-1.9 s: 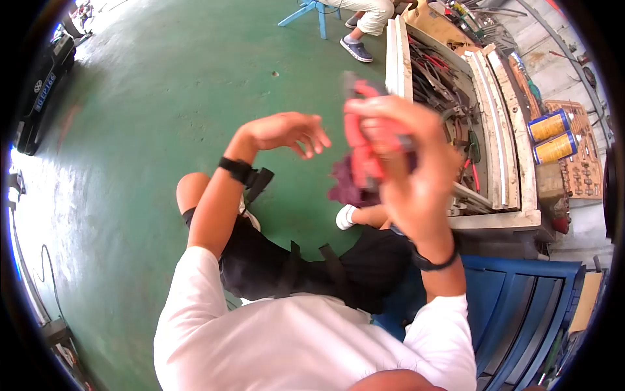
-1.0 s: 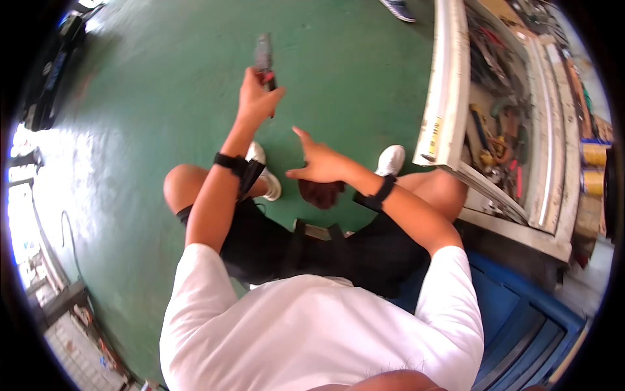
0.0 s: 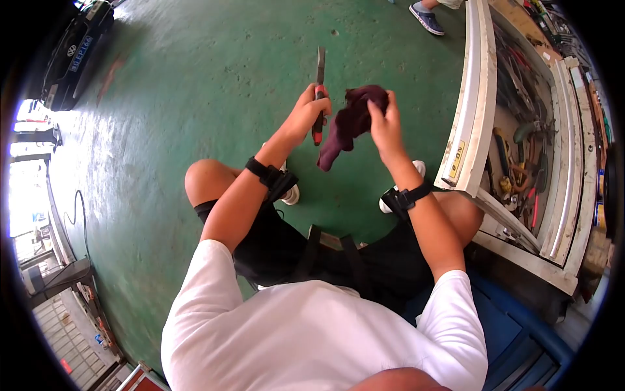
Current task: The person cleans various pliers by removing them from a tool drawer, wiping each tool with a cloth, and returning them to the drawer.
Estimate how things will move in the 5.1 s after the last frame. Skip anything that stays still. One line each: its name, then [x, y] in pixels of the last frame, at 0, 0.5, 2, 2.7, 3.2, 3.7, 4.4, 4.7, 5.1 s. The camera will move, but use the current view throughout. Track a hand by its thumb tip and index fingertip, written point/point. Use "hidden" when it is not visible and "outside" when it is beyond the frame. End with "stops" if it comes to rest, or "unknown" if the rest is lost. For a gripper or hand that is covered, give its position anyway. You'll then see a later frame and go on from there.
red and black combination pliers: [320, 93] [344, 102] [358, 96] [338, 92] [345, 81] [338, 80] [340, 79] [336, 76] [354, 88]
maroon cloth: [352, 119] [363, 109] [347, 152] [332, 156] [333, 149] [357, 107] [351, 121] [360, 124] [362, 116]
left hand: [330, 103]/[326, 97] [345, 117]/[341, 107] [366, 102]/[360, 102] [352, 94]/[340, 94] [363, 93]/[344, 80] [335, 105]/[335, 82] [326, 85]/[337, 78] [325, 75]/[334, 73] [348, 102]/[347, 85]
right hand: [371, 102]/[369, 94] [373, 100]/[363, 89] [344, 131]/[346, 114] [343, 125]/[339, 113] [350, 109]/[343, 101] [381, 107]/[367, 79] [371, 94]/[341, 90] [379, 93]/[355, 83] [382, 93]/[365, 77]

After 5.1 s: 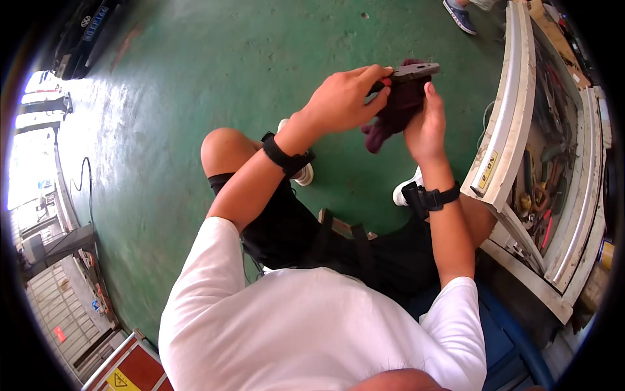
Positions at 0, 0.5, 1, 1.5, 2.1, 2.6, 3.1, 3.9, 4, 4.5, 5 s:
red and black combination pliers: [393, 76] [404, 90] [377, 74] [369, 71] [342, 64] [355, 92] [342, 95] [350, 103] [354, 104] [345, 93] [342, 95]
maroon cloth: [397, 108] [400, 115] [403, 113] [406, 100] [402, 104] [379, 117] [365, 117] [371, 128] [376, 126] [382, 107] [355, 99]
left hand: [385, 91]/[385, 72] [370, 90]/[387, 63] [351, 82]/[352, 59] [343, 78]/[342, 61] [323, 84]/[312, 76] [337, 110]/[326, 96] [337, 109]/[323, 98] [338, 115]/[330, 102] [338, 116]/[330, 102] [327, 110]/[318, 96] [336, 114]/[328, 103]
right hand: [422, 87]/[405, 67] [418, 93]/[412, 71] [422, 101]/[423, 70] [412, 100]/[424, 61] [410, 90]/[435, 70] [390, 102]/[394, 78] [381, 113]/[374, 91] [378, 116]/[376, 100] [376, 115]/[376, 99] [384, 106]/[385, 80] [366, 114]/[379, 65]

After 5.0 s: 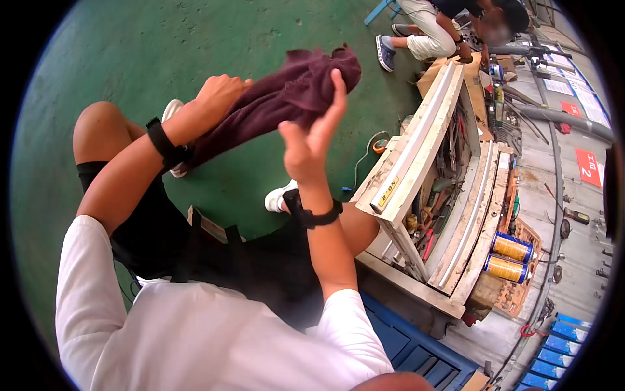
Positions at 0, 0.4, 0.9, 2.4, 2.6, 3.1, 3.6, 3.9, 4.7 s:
red and black combination pliers: [259, 89] [256, 90] [252, 91] [293, 90] [290, 75] [257, 86] [248, 87] [252, 103] [282, 126]
maroon cloth: [285, 98] [262, 118] [319, 96] [296, 96] [303, 98] [280, 108] [263, 122] [262, 144] [312, 119]
left hand: [244, 107]/[239, 93] [245, 122]/[252, 98] [228, 88]/[238, 71] [273, 117]/[276, 92] [262, 93]/[263, 64] [235, 86]/[247, 67] [243, 77]/[257, 65] [231, 83]/[263, 78] [286, 134]/[275, 150]
right hand: [290, 115]/[324, 73] [280, 117]/[283, 96] [325, 104]/[346, 96] [321, 96]/[313, 66] [333, 86]/[324, 70] [267, 103]/[285, 87] [264, 121]/[262, 106] [275, 134]/[265, 120] [322, 115]/[318, 102]

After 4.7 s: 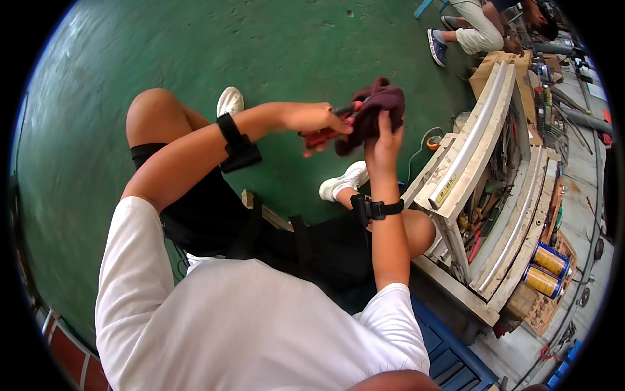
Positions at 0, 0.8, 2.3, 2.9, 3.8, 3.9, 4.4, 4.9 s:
red and black combination pliers: [347, 117] [355, 95] [354, 38] [356, 41] [349, 68] [347, 64] [366, 40] [510, 198]
maroon cloth: [375, 112] [373, 111] [362, 104] [373, 114] [370, 99] [372, 98] [363, 103] [337, 138]
left hand: [351, 126]/[339, 140] [369, 105]/[348, 122] [357, 35]/[351, 53] [360, 43]/[355, 50] [356, 73]/[364, 74] [357, 61]/[363, 65] [380, 36]/[379, 41] [504, 203]/[516, 194]
right hand: [386, 109]/[381, 96] [399, 108]/[378, 88] [356, 99]/[364, 76] [363, 122]/[375, 92] [354, 114]/[373, 97] [355, 113]/[375, 94] [357, 123]/[365, 99] [341, 136]/[338, 130]

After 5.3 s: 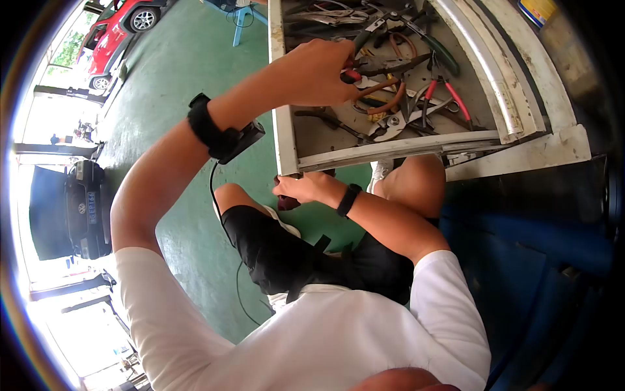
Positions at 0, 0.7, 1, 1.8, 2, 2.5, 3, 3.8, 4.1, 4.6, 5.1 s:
red and black combination pliers: [353, 70] [342, 78] [339, 85] [341, 61] [342, 60] [339, 64] [331, 64] stops
maroon cloth: [289, 200] [297, 200] [298, 201] [295, 201] [295, 201] [293, 201] [291, 206] [287, 208] [286, 208] [278, 204] [257, 216]
black snap-ring pliers: [332, 120] [332, 120] [332, 120] [332, 120] [332, 120] [332, 120] [333, 121] [326, 109] [318, 89] [220, 89] [176, 160]
left hand: [350, 86]/[343, 62] [348, 94]/[322, 87] [335, 104]/[322, 88] [334, 76]/[353, 45] [333, 78]/[352, 51] [338, 79]/[352, 55] [324, 130]/[335, 113] [317, 89]/[324, 80] [274, 77]/[271, 70] [214, 113]/[219, 120] [187, 167]/[191, 174]
right hand: [295, 191]/[288, 190] [308, 194]/[300, 192] [309, 194]/[300, 192] [308, 194]/[296, 193] [306, 193]/[294, 192] [304, 192]/[292, 192] [301, 197]/[290, 196] [296, 200]/[285, 200] [296, 199]/[285, 199] [284, 206]/[269, 194] [268, 223]/[239, 196]

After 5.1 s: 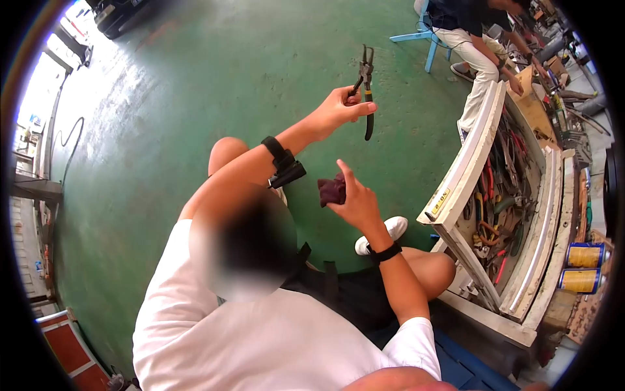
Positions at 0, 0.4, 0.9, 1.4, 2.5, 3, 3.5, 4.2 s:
maroon cloth: [332, 191] [345, 170] [338, 167] [374, 139] [372, 145] [377, 146] [368, 151] [352, 145]
black snap-ring pliers: [365, 82] [364, 107] [365, 110] [352, 118] [361, 132] [356, 133] [360, 129] [338, 117]
left hand: [375, 105]/[352, 104] [362, 128]/[338, 124] [365, 133]/[344, 118] [343, 126]/[332, 116] [344, 137]/[341, 123] [337, 143]/[336, 124] [346, 153]/[342, 122] [350, 135]/[349, 125]
right hand: [331, 204]/[341, 161] [337, 175]/[368, 135] [331, 175]/[357, 133] [384, 141]/[394, 133] [378, 145]/[388, 129] [386, 143]/[382, 134] [372, 141]/[373, 133] [367, 140]/[363, 128]

